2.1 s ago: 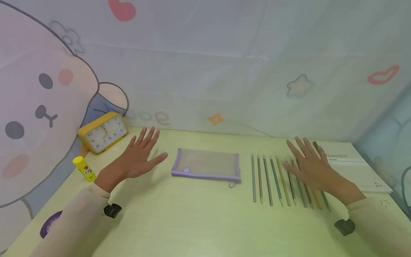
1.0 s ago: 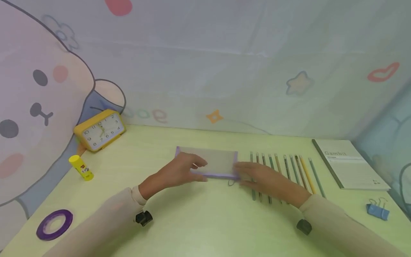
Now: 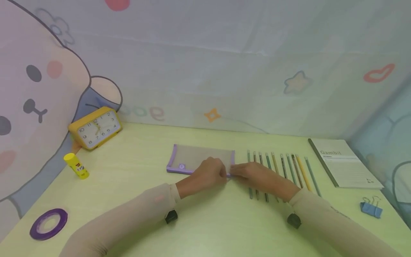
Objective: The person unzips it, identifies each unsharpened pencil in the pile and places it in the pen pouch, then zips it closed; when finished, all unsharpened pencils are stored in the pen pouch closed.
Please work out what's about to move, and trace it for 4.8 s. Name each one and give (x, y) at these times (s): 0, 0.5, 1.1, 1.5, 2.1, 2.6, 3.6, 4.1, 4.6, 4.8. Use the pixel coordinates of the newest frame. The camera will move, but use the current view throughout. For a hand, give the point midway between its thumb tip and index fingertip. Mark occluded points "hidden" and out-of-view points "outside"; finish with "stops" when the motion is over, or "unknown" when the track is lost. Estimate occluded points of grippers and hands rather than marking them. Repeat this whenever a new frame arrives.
purple-trimmed mesh pen pouch: (201, 158) (199, 156) (207, 159) (212, 156) (213, 154) (211, 156) (210, 165) (207, 164) stops
left hand: (223, 177) (222, 165) (206, 161) (185, 153) (174, 161) (190, 161) (204, 156) (200, 155) stops
right hand: (230, 172) (233, 166) (236, 164) (243, 162) (245, 155) (243, 157) (239, 161) (274, 146) (294, 162) (299, 169)

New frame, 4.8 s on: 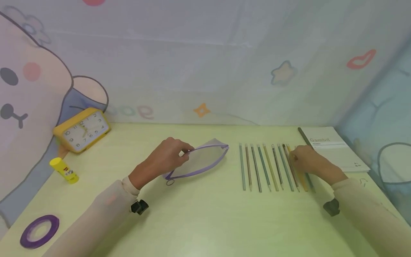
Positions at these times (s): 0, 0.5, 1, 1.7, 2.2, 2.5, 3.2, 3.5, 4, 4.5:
bright yellow unsharpened pencil: (300, 173) (298, 170) (274, 173) (234, 178) (204, 163) (201, 165) hidden hidden hidden hidden

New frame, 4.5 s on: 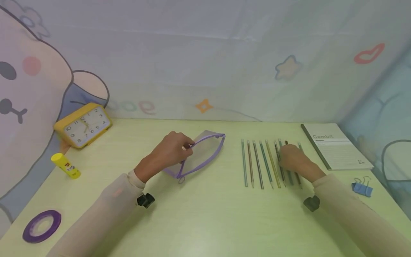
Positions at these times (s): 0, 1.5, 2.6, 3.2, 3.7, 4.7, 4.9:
green unsharpened pencil: (286, 163) (205, 156) hidden hidden hidden hidden hidden
olive-yellow unsharpened pencil: (273, 165) (273, 165) (273, 165) (273, 165) (269, 160) (214, 167) (201, 166)
right hand: (279, 159) (206, 145) (255, 141) (268, 155) (265, 159) (211, 154) (203, 149)

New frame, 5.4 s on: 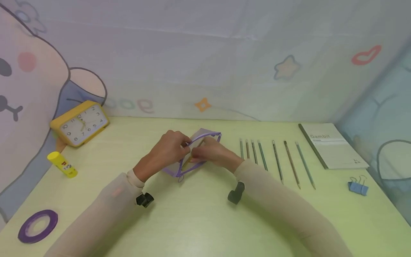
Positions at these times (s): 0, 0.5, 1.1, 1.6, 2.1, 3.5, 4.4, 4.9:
dark striped unsharpened pencil: (254, 153) (254, 153) (254, 153) (257, 165) (256, 162) (195, 153) (188, 143) (187, 144)
right hand: (191, 151) (208, 148) (248, 146) (250, 158) (249, 159) (192, 146) (222, 144) (238, 151)

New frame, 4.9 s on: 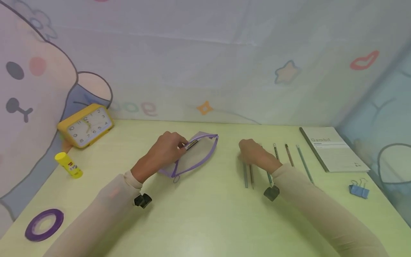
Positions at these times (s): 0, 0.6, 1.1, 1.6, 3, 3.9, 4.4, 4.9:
purple-trimmed mesh pen pouch: (192, 153) (192, 154) (192, 153) (192, 153) (192, 151) (194, 146) (197, 141) (209, 146)
gray-teal unsharpened pencil: (245, 168) (237, 160) (238, 157) (228, 149) (187, 140) hidden hidden hidden
left hand: (187, 146) (186, 146) (186, 146) (187, 145) (187, 144) (177, 163) (178, 160) (178, 156)
right hand: (240, 153) (233, 157) (232, 154) (215, 149) (186, 176) (186, 167) (193, 154) (241, 142)

